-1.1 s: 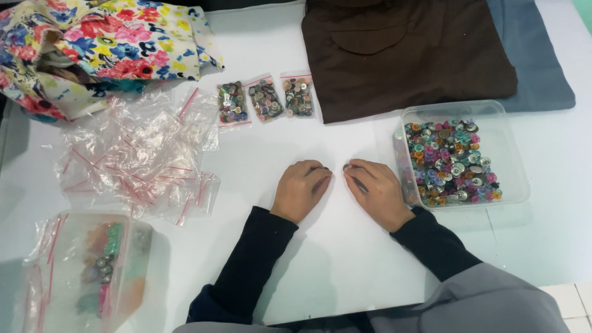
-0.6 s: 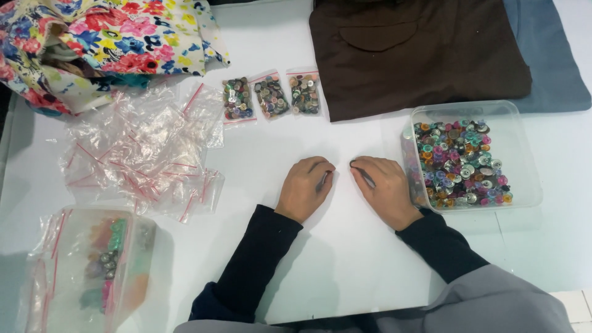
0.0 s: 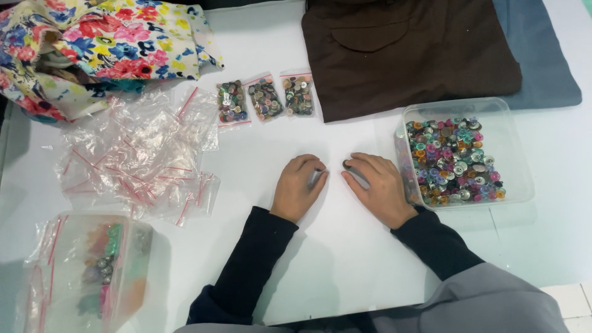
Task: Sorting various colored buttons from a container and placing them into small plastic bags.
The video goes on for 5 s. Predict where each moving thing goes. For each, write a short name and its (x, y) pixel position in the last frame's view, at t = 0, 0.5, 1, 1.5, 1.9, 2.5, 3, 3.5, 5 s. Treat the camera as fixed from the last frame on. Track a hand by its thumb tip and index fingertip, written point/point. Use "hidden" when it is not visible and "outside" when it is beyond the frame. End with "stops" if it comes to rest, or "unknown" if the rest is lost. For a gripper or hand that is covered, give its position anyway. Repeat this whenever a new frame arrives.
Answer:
left hand: (326, 174)/(323, 169) (359, 185)/(362, 176) (417, 151)/(426, 136) (423, 145)/(425, 141) (435, 142)/(445, 128) (406, 164)/(415, 162) (281, 164)/(287, 153) (281, 163)/(280, 157) (275, 173)/(276, 165)
right hand: (344, 172)/(346, 165) (372, 220)/(370, 213) (435, 161)/(434, 155) (426, 168)/(430, 160) (428, 167)/(428, 159) (453, 139)/(451, 133) (342, 197)/(338, 197) (299, 167)/(299, 159) (300, 170)/(300, 162)

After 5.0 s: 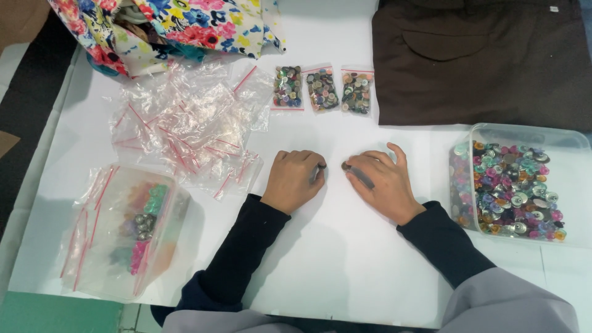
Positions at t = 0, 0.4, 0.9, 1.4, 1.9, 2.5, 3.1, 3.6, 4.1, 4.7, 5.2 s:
left hand: (319, 172)/(322, 164) (319, 172)/(321, 158) (320, 174)/(322, 153) (328, 179)/(326, 152) (379, 197)/(388, 182) (487, 220)/(507, 161) (494, 199)/(487, 186) (527, 177)/(535, 165) (528, 177)/(542, 167) (533, 180)/(539, 161) (540, 176)/(541, 176)
right hand: (346, 174)/(347, 166) (351, 172)/(353, 162) (370, 171)/(371, 164) (371, 174)/(374, 164) (389, 216)/(387, 210) (517, 232)/(523, 174) (512, 215)/(505, 174) (518, 192)/(529, 175) (536, 192)/(547, 155) (556, 178)/(550, 166) (546, 175)/(543, 168)

